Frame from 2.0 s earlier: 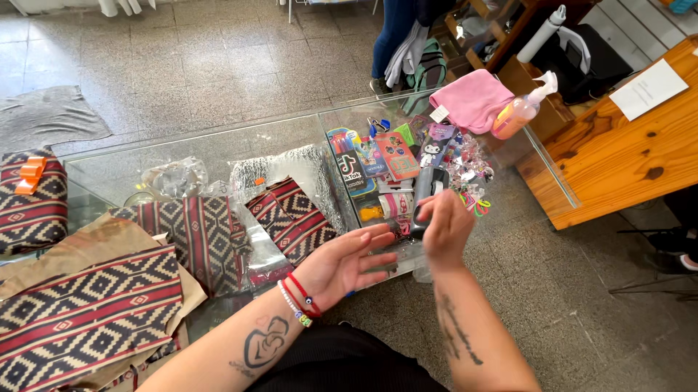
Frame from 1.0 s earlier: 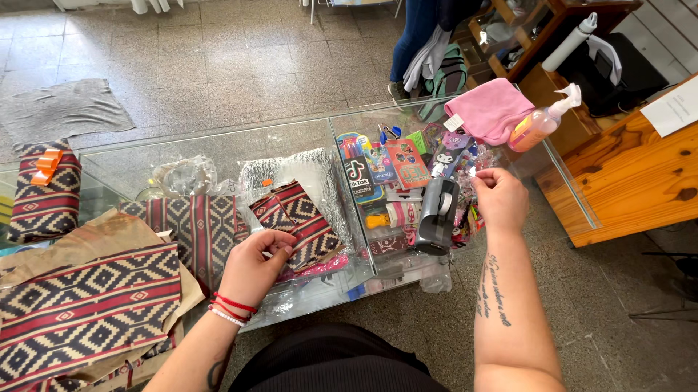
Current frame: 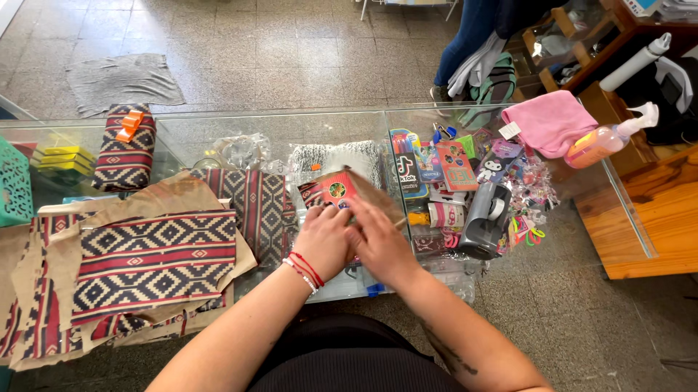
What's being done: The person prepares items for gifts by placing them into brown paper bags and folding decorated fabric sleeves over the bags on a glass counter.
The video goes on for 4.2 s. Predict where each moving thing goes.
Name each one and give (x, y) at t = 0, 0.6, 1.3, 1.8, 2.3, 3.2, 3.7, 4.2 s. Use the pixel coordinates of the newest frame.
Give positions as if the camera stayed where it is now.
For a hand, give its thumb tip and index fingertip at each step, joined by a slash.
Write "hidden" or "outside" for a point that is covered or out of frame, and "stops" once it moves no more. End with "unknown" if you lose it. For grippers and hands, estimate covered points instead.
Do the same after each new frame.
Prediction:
small patterned wrapping sheet with brown back: (354, 205) (339, 218) (321, 221) (165, 248) (149, 247) (168, 242) (173, 248) (182, 246)
red NEO card box: (339, 191) (334, 214) (356, 205) (340, 206) (332, 208) (332, 208) (332, 208) (326, 202)
left hand: (352, 232)/(351, 235) (329, 267)/(310, 230) (292, 232)/(293, 199) (116, 294)/(96, 239) (116, 282)/(104, 241) (179, 243)/(148, 221) (158, 248)/(115, 229) (172, 256)/(124, 218)
right hand: (345, 231)/(343, 200) (339, 237)/(360, 187) (366, 212)/(366, 200) (347, 211)/(363, 194) (118, 320)/(72, 291) (165, 269)/(143, 230) (187, 284)/(187, 221) (305, 226)/(311, 188)

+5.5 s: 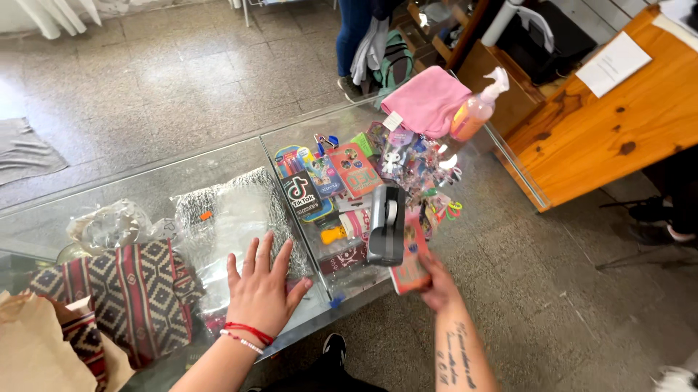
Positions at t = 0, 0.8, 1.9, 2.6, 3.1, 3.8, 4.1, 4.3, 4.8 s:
small patterned wrapping sheet with brown back: (27, 346) (27, 346) (27, 346) (50, 381) outside outside outside outside outside
red NEO card box: (411, 256) (359, 165) (356, 175) stops
stack of patterned brown paper bags: (65, 354) (65, 354) (65, 354) (112, 344) (108, 341) (119, 361) (122, 355) (117, 376) outside
left hand: (310, 281)/(289, 244) (309, 280)/(290, 240) outside outside outside outside outside outside outside
right hand: (419, 256)/(415, 248) (387, 204)/(385, 203) (171, 352)/(184, 308) (51, 379)/(91, 314) outside/(55, 378) outside outside outside outside

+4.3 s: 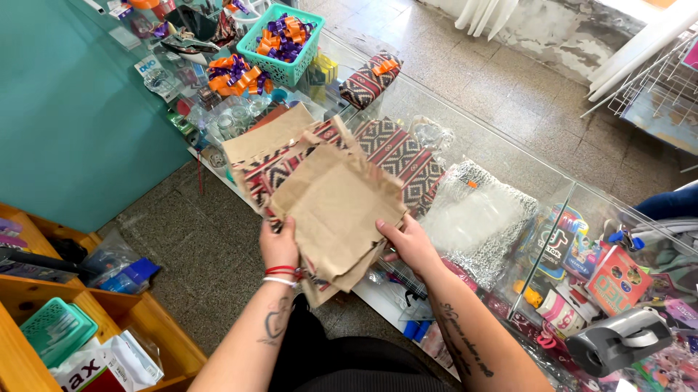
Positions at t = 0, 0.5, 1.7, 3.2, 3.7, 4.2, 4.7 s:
small patterned wrapping sheet with brown back: (336, 209) (293, 276) (386, 273) (376, 167) (380, 167) (385, 160) (379, 157)
stack of patterned brown paper bags: (311, 198) (275, 256) (381, 257) (384, 170) (389, 167) (392, 159) (390, 154)
left hand: (294, 219)/(285, 212) (256, 268)/(246, 259) (356, 246)/(359, 238) (328, 206)/(332, 195) (330, 203)/(339, 205) (334, 189)/(339, 184) (326, 215)/(327, 221)
right hand: (377, 221)/(382, 217) (347, 280)/(343, 253) (428, 304)/(429, 282) (393, 220)/(405, 218) (363, 254)/(381, 233) (379, 210)/(370, 195) (371, 209)/(367, 194)

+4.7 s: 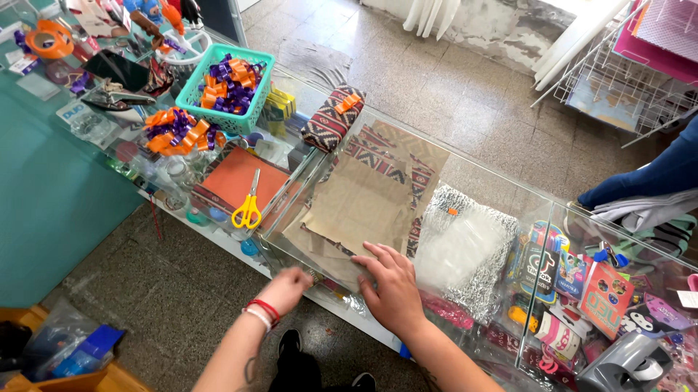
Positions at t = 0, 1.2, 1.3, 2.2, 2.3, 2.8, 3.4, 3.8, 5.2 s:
gift wrapped in patterned paper: (334, 118) (467, 251) (466, 261) (480, 257) (481, 256) (463, 245) (455, 246) (456, 246) (441, 254)
orange ribbon bow: (348, 102) (348, 102) (348, 102) (468, 285) (473, 286) (446, 283) (152, 137) (217, 137) (222, 150)
left hand: (310, 279)/(311, 284) (433, 267)/(458, 216) (430, 278)/(464, 226) (435, 264)/(472, 231) (439, 266)/(470, 226) (442, 271)/(436, 270) (146, 131)/(148, 128) (207, 134)/(204, 134) (426, 224)/(419, 208)
right hand: (361, 278)/(353, 260) (478, 279)/(506, 261) (481, 282)/(511, 261) (475, 287)/(485, 288) (476, 286)/(487, 288) (430, 292)/(448, 274) (438, 282)/(458, 253) (442, 282)/(458, 255) (458, 294)/(466, 276)

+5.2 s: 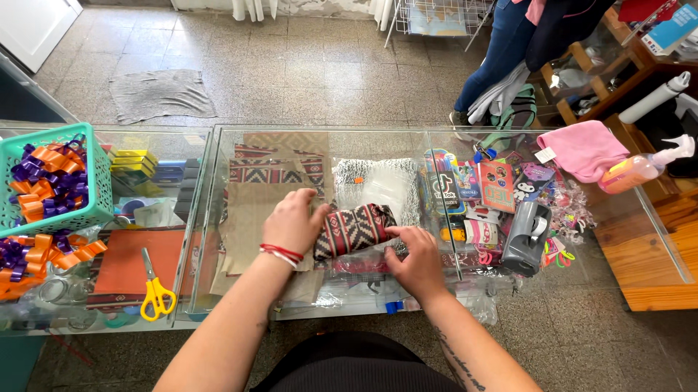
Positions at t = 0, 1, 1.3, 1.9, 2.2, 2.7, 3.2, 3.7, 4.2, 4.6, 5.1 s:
left hand: (330, 209)/(318, 198) (362, 246)/(363, 211) (362, 247)/(363, 213) (362, 248)/(361, 214) (362, 250)/(361, 216) (362, 252)/(363, 217) (361, 232)/(361, 231) (320, 221)/(322, 207) (315, 238)/(327, 245) (347, 261)/(346, 226) (349, 260)/(348, 231)
right hand: (386, 252)/(384, 233) (388, 245)/(390, 232) (383, 247)/(389, 237) (394, 245)/(398, 247) (398, 246)/(402, 247) (412, 237)/(412, 238) (366, 230)/(369, 228) (377, 240)/(364, 218) (367, 243)/(365, 223) (365, 239)/(369, 228) (362, 231)/(365, 231)

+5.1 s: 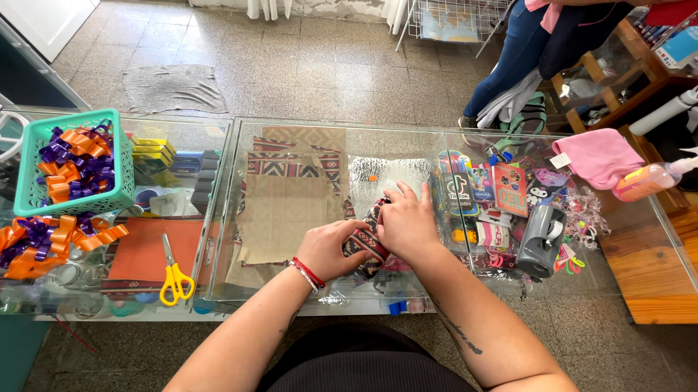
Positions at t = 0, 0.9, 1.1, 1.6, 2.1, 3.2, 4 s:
gift wrapped in patterned paper: (373, 236) (374, 235) (372, 235) (375, 233) (376, 231) (374, 228) (359, 210)
left hand: (368, 256)/(368, 227) (368, 256)/(369, 226) (369, 256)/(369, 226) (368, 255)/(368, 225) (365, 251)/(366, 223) (339, 204)/(341, 196) (384, 242)/(386, 214)
right hand: (380, 228)/(383, 229) (378, 226)/(383, 218) (379, 222)/(383, 216) (375, 228)/(381, 221) (366, 236)/(375, 238) (354, 265)/(361, 236) (395, 236)/(399, 224)

